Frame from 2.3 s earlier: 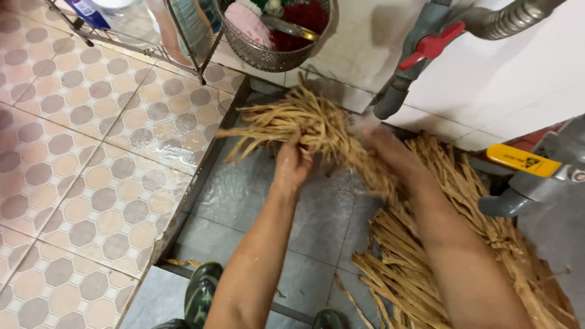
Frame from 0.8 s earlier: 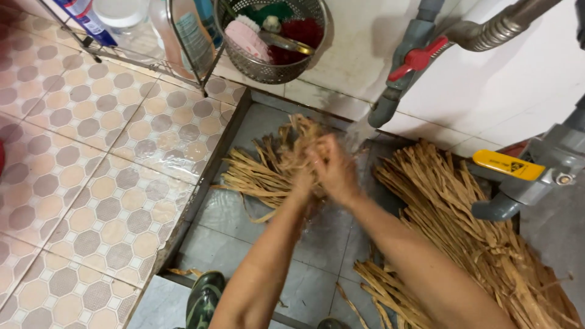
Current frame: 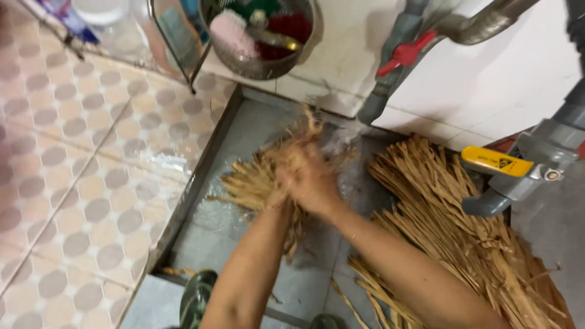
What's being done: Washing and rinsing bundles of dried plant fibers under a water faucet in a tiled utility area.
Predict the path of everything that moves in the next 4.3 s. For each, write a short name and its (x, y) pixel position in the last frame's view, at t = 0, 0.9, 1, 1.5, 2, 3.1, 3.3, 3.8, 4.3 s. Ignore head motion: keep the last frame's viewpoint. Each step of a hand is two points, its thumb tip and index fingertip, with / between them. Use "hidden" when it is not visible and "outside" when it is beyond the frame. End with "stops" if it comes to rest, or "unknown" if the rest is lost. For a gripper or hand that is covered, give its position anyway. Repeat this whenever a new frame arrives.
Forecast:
frayed bundle of dried tan fibers: (274, 174) (323, 130) (331, 125) (318, 136) (309, 136) (344, 138) (338, 134) (350, 150) (328, 145)
slim tied bundle of dried tan fibers: (475, 224) (475, 224) (475, 224) (475, 224) (475, 224) (475, 224) (475, 224) (484, 247) (495, 223)
left hand: (292, 163)/(294, 150) (334, 144)/(315, 121) (340, 157)/(318, 125) (322, 155)/(316, 143) (316, 151)/(311, 144) (358, 124)/(331, 124) (354, 124)/(334, 130) (371, 130)/(349, 133) (335, 123)/(316, 116)
right hand: (292, 164)/(295, 147) (343, 162)/(353, 138) (351, 150)/(354, 140) (317, 156)/(338, 137) (322, 153)/(331, 140) (462, 222)/(461, 205) (498, 247)/(520, 225) (475, 287)/(506, 264) (484, 243)/(479, 223)

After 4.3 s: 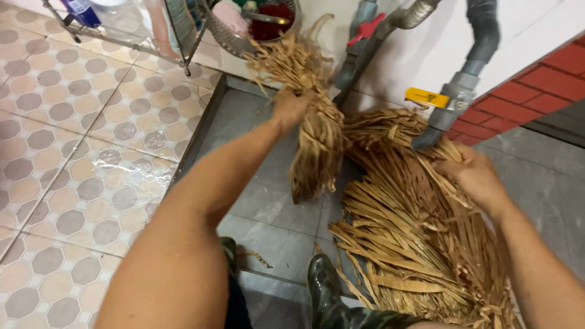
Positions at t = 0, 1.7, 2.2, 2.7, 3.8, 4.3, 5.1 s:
frayed bundle of dried tan fibers: (311, 111) outside (37, 286) stops
slim tied bundle of dried tan fibers: (439, 155) hidden (364, 137) (324, 165) (295, 143) (293, 148) (306, 142)
left hand: (316, 92)/(299, 91) outside (205, 139)/(201, 131) (283, 127)/(306, 128) (286, 134)/(296, 127) (280, 144)/(291, 130) (296, 131)/(305, 130)

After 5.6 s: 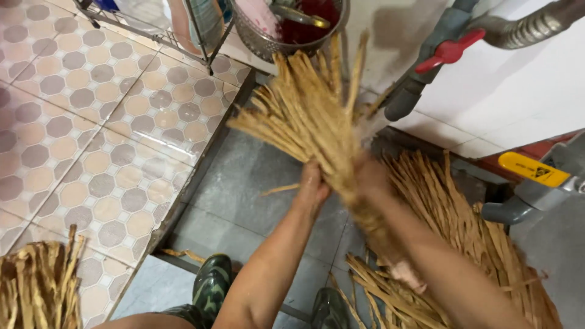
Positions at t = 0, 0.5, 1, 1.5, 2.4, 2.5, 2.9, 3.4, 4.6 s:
slim tied bundle of dried tan fibers: (338, 164) (350, 170) (317, 172) (351, 155) (318, 136) (325, 136) (327, 134) (339, 139) (333, 171)
left hand: (324, 147)/(332, 143) (316, 165)/(338, 162) (319, 162)/(327, 159) (323, 152)/(340, 149) (327, 138)/(329, 132) (334, 136)/(337, 128) (337, 135)/(347, 134) (349, 150)/(364, 116) (350, 146)/(350, 147)
right hand: (349, 169)/(357, 163) (352, 140)/(355, 139) (314, 176)/(321, 146) (364, 129)/(358, 133) (324, 168)/(336, 131) (349, 142)/(344, 132) (336, 162)/(342, 129) (370, 132)/(379, 128) (345, 129)/(355, 127)

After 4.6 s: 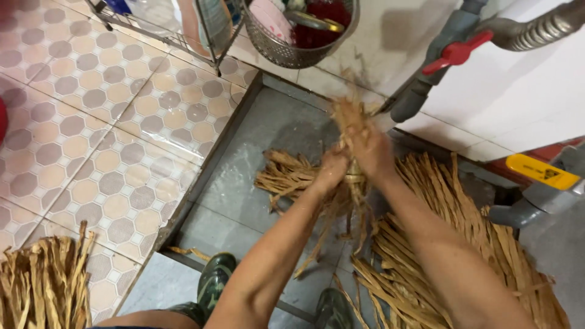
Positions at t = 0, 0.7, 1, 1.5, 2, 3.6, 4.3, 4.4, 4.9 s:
frayed bundle of dried tan fibers: (44, 285) (44, 285) (44, 285) (44, 285) (44, 285) (39, 298) (358, 150) (359, 145) (363, 126)
slim tied bundle of dried tan fibers: (338, 169) (351, 120) (364, 130) (372, 125) (350, 120) (365, 120) (388, 103) (393, 104) (403, 98)
left hand: (354, 144)/(354, 146) (366, 129)/(353, 122) (353, 162)/(350, 143) (358, 149)/(359, 139) (369, 137)/(349, 109) outside (352, 124)/(376, 108) (362, 114)/(380, 82) (377, 109)/(336, 82)
right hand: (349, 128)/(358, 125) (350, 164)/(361, 124) (361, 151)/(366, 132) (368, 136)/(372, 130) (346, 162)/(360, 139) (364, 135)/(383, 120) (373, 137)/(387, 114) (376, 132)/(390, 114) (373, 147)/(384, 115)

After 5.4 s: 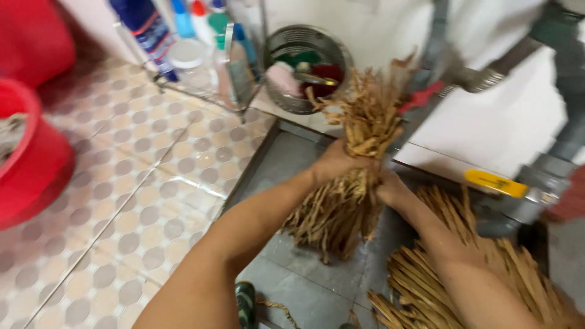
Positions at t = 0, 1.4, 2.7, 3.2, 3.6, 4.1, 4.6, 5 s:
frayed bundle of dried tan fibers: (347, 169) hidden (174, 124) stops
slim tied bundle of dried tan fibers: (373, 151) hidden (201, 125) stops
thick tied bundle of dried tan fibers: (457, 224) (457, 224) (384, 215) (390, 229) (375, 230) (369, 228) (362, 223) (364, 227)
right hand: (365, 190)/(363, 164) (385, 201)/(384, 181) (404, 255)/(406, 204) (387, 192)/(383, 190) (374, 188)/(374, 178) (339, 194)/(357, 173) (343, 190)/(355, 177) (374, 186)/(371, 181)

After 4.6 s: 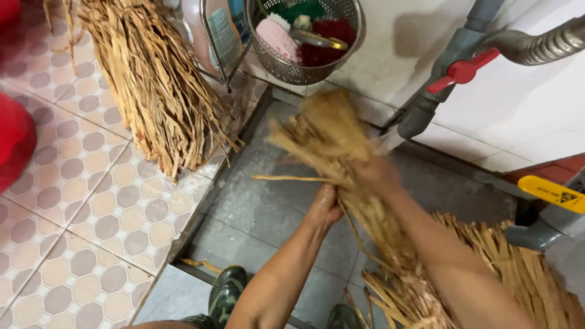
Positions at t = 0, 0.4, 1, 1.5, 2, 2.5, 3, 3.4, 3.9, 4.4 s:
thick tied bundle of dried tan fibers: (366, 196) (368, 201) (361, 212) (365, 192) (343, 165) (332, 156) (342, 160) (352, 172) (340, 161) (328, 139)
left hand: (347, 174)/(355, 171) (330, 165)/(353, 168) (332, 172)/(345, 163) (335, 189)/(361, 185) (331, 162)/(343, 156) (333, 161)/(342, 157) (337, 159)/(344, 156) (353, 170)/(358, 164) (350, 159)/(347, 148) (350, 153)/(341, 143)
right hand: (346, 161)/(358, 145) (381, 157)/(376, 150) (333, 166)/(343, 151) (369, 141)/(371, 128) (361, 159)/(369, 165) (345, 165)/(355, 162) (353, 151)/(359, 150) (361, 134)/(359, 135) (380, 152)/(384, 155) (364, 152)/(367, 145)

